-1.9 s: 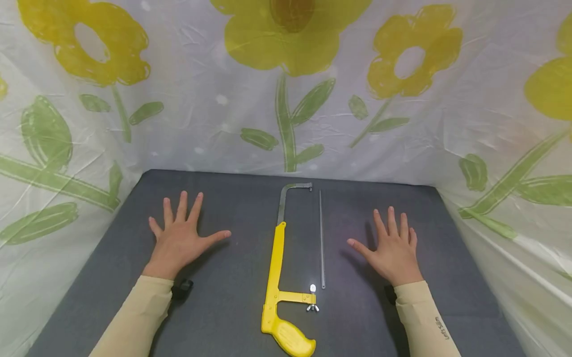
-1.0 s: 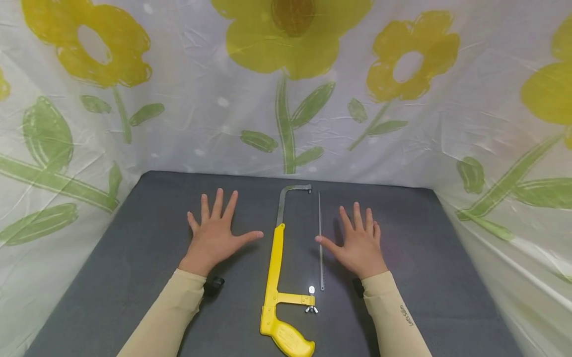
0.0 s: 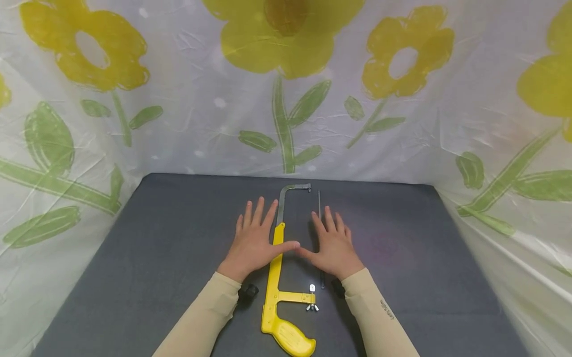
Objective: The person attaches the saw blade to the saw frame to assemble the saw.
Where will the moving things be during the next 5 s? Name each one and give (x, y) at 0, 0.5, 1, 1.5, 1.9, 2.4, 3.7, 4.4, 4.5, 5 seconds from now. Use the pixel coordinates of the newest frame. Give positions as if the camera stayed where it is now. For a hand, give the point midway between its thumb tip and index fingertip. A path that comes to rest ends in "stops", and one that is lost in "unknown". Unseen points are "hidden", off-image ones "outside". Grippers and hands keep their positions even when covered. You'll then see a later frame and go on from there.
thin metal hacksaw blade: (320, 214) (320, 214) (320, 214) (320, 214) (320, 214) (320, 214) (313, 230) stops
left hand: (280, 222) (285, 222) (283, 227) (278, 234) stops
right hand: (301, 229) (301, 228) (302, 229) (308, 233) (317, 239) (317, 246) (318, 247) (316, 248) (315, 247) (315, 243)

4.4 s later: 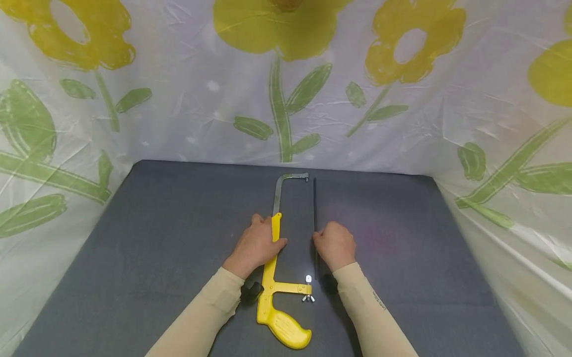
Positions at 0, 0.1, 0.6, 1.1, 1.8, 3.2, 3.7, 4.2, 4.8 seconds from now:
left hand: (272, 228) (272, 228) (272, 228) (272, 228) (272, 229) (272, 228) (272, 228) (272, 230) (269, 245)
right hand: (313, 240) (312, 239) (312, 235) (309, 233) (307, 234) (304, 238) (305, 243) (304, 244) (307, 267)

